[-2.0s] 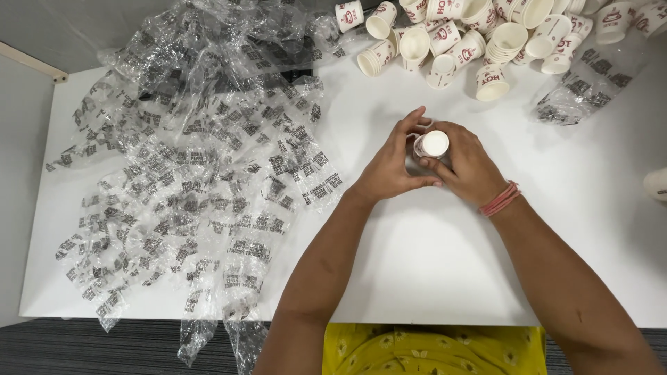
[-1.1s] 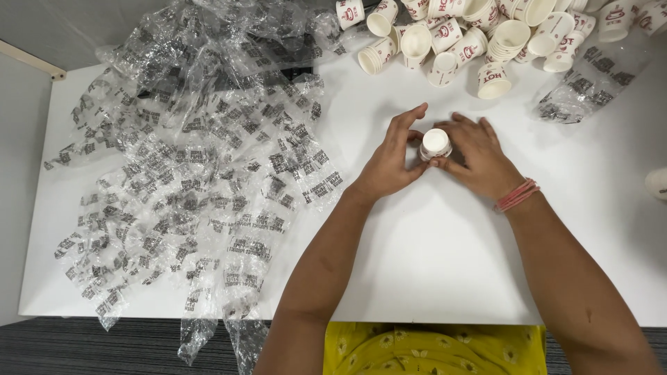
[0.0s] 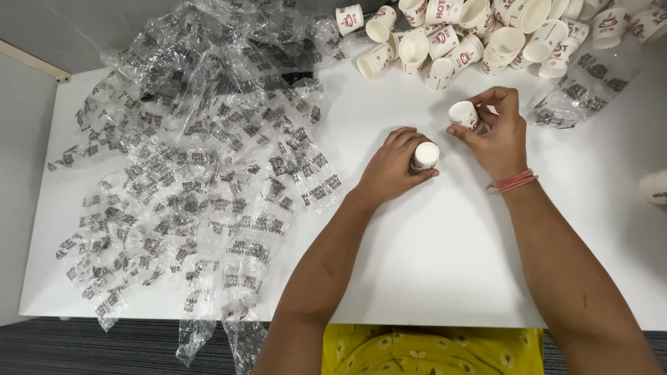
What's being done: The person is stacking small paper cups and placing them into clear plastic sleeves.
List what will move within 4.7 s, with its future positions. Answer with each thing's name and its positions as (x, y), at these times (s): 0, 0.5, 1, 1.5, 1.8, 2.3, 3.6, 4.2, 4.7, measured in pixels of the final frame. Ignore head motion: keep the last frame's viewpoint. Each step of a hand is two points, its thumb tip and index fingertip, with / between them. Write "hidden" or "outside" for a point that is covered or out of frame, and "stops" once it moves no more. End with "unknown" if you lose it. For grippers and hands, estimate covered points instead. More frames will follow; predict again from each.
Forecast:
upside-down stack of paper cups: (424, 158) (420, 155) (417, 149) (413, 148) (413, 151) (413, 151) (401, 149) stops
white paper cup with red print: (466, 115) (426, 153) (427, 145) hidden hidden hidden hidden hidden hidden
white paper cup with red print: (440, 74) (440, 74) (432, 70) (414, 91) (451, 84) (457, 114) (422, 144) hidden hidden
short stack of nested paper cups: (503, 48) (503, 48) (503, 48) (503, 48) (503, 48) (503, 48) (426, 101) (390, 125) (408, 128)
white paper cup with red print: hidden hidden hidden hidden hidden hidden hidden (500, 135) (484, 150)
left hand: (438, 177)/(428, 145) (432, 177)/(419, 135) (432, 166)/(417, 130) (432, 168)/(418, 131) (431, 169)/(418, 132) (433, 168)/(419, 131) (405, 134)/(386, 94) (406, 133)/(384, 105) (418, 147)/(401, 111)
right hand: (447, 129)/(477, 104) (423, 166)/(414, 134) (438, 95)/(445, 60) (417, 108)/(422, 76) (449, 100)/(460, 73) (462, 127)/(445, 107) (460, 106)/(448, 95) (421, 126)/(424, 100) (421, 132)/(425, 104)

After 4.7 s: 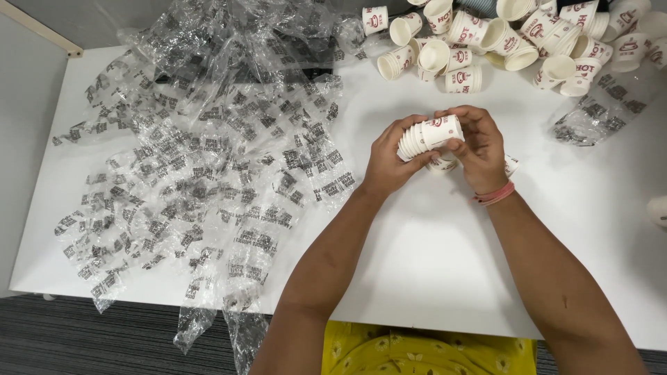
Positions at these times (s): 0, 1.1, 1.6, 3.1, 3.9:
short stack of nested paper cups: (429, 136) (405, 127) (423, 139) (400, 124) (427, 150)
white paper cup with red print: (510, 165) (529, 116) stops
left hand: (438, 156)/(425, 119) (393, 130)/(394, 114) (432, 156)/(416, 123) (396, 132)/(391, 113) (426, 174)/(412, 134)
right hand: (445, 142)/(450, 114) (444, 160)/(450, 119) (460, 148)/(475, 123) (444, 154)/(439, 127) (424, 169)/(435, 139)

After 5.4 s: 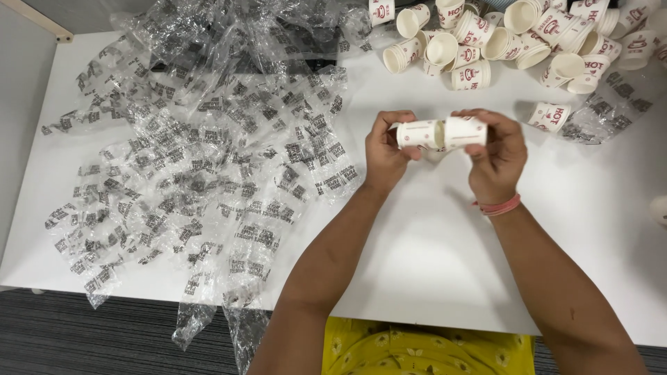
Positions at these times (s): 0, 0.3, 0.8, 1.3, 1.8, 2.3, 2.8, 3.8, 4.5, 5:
upside-down stack of paper cups: (434, 150) (434, 150) (434, 150) (434, 150) (434, 150) (435, 139) (435, 131) (437, 141) (441, 149) (441, 149)
short stack of nested paper cups: (421, 134) (393, 118) (425, 148) (404, 124) (390, 112) (438, 130) (436, 126) hidden hidden hidden
white paper cup with red print: (549, 117) (549, 117) (549, 117) (549, 117) (549, 117) (549, 117) (539, 114) (442, 129) (449, 138) hidden
few nested paper cups with red print: (471, 75) (471, 75) (471, 75) (471, 75) (471, 75) (471, 75) (471, 75) (471, 75) (513, 85) (462, 118)
left hand: (420, 159)/(412, 121) (388, 134)/(381, 107) (414, 166)/(420, 126) (402, 126)/(399, 111) (407, 119)/(382, 113) (446, 148)/(441, 116) (446, 143)/(422, 115) (456, 157)/(424, 110) (444, 150)/(432, 105) (463, 143)/(440, 94)
right hand: (460, 154)/(470, 124) (451, 140)/(466, 109) (422, 167)/(434, 128) (480, 140)/(502, 105) (439, 145)/(430, 115) (436, 161)/(471, 91) (531, 133)/(529, 105) (479, 103)/(495, 79) (523, 101)/(535, 63) (467, 129)/(466, 85)

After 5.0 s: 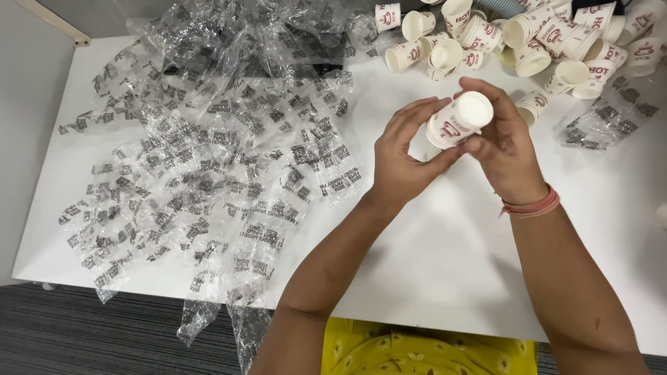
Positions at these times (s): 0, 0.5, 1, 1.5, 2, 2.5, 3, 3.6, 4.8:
few nested paper cups with red print: (459, 120) (469, 119) (466, 120) (463, 119) (462, 123) (458, 128) (472, 149) (395, 91) (398, 89)
left hand: (462, 145)/(439, 97) (467, 151)/(450, 105) (463, 147)/(445, 107) (463, 148)/(445, 112) (455, 149)/(448, 116) (451, 149)/(450, 129) (455, 152)/(463, 140) (388, 106)/(391, 84) (402, 104)/(405, 88)
right hand: (465, 131)/(464, 89) (494, 114)/(470, 91) (490, 120)/(479, 96) (494, 111)/(481, 94) (485, 128)/(487, 103) (495, 130)/(492, 98) (456, 173)/(462, 132) (464, 156)/(474, 119) (478, 134)/(487, 115)

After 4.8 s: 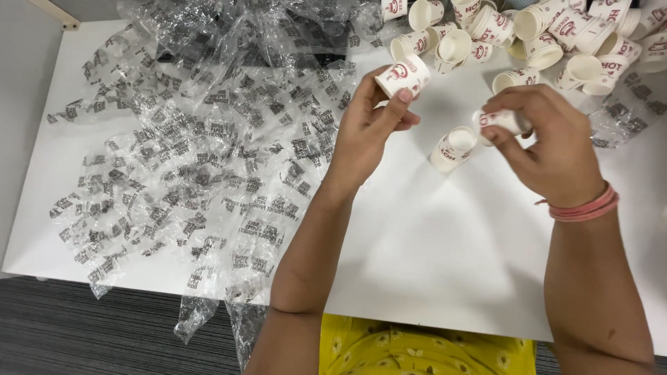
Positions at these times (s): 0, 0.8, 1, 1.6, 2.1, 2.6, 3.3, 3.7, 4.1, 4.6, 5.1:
few nested paper cups with red print: (403, 77) (472, 122) (458, 137) (451, 139) hidden hidden hidden hidden hidden hidden hidden
nested white paper cups with red print: (515, 81) (515, 81) (515, 81) (510, 87) (507, 95) (418, 69) (470, 106) (414, 72) (418, 72) (482, 125) (453, 149)
left hand: (408, 93)/(410, 76) (466, 145)/(453, 116) (454, 147)/(441, 123) (469, 170)/(455, 102) (472, 151)/(463, 101) (407, 96)/(407, 98) (442, 124)/(444, 121) (404, 98)/(407, 96) (395, 89)/(400, 93) (448, 126)/(455, 123) (439, 118)/(424, 82)
right hand: (487, 127)/(497, 106) (468, 145)/(477, 116) (463, 152)/(473, 129) (503, 121)/(509, 74) (489, 112)/(497, 72) (531, 110)/(552, 72) (464, 142)/(488, 79) (555, 103)/(574, 64) (447, 166)/(426, 135) (467, 156)/(495, 82) (439, 178)/(433, 135)

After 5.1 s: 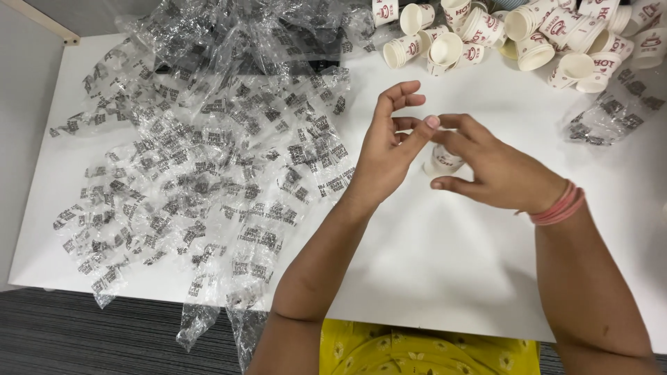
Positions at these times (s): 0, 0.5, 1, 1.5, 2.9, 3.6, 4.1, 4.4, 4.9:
upside-down stack of paper cups: (444, 159) (444, 159) (444, 159) (444, 159) (455, 157) (454, 169) (454, 169) (454, 169) hidden
white paper cup with red print: (571, 70) (557, 77) (465, 136) (458, 145) (460, 149) (460, 149) hidden hidden hidden
short stack of paper cups marked HOT: hidden hidden (560, 61) (560, 61) (577, 94) (569, 108) (496, 147) (574, 112) (477, 157)
left hand: (435, 122)/(420, 87) (427, 120)/(417, 89) (482, 164)/(467, 97) (462, 143)/(436, 80) (452, 189)/(455, 148) (462, 180)/(448, 102) (453, 148)/(449, 132) (430, 136)/(420, 129) (444, 153)/(433, 159)
right hand: (436, 181)/(430, 139) (537, 104)/(538, 87) (468, 161)/(471, 114) (455, 160)/(461, 121) (560, 106)/(601, 77) (551, 96)/(561, 77) (510, 153)/(535, 123) (592, 126)/(609, 107) (506, 158)/(511, 126)

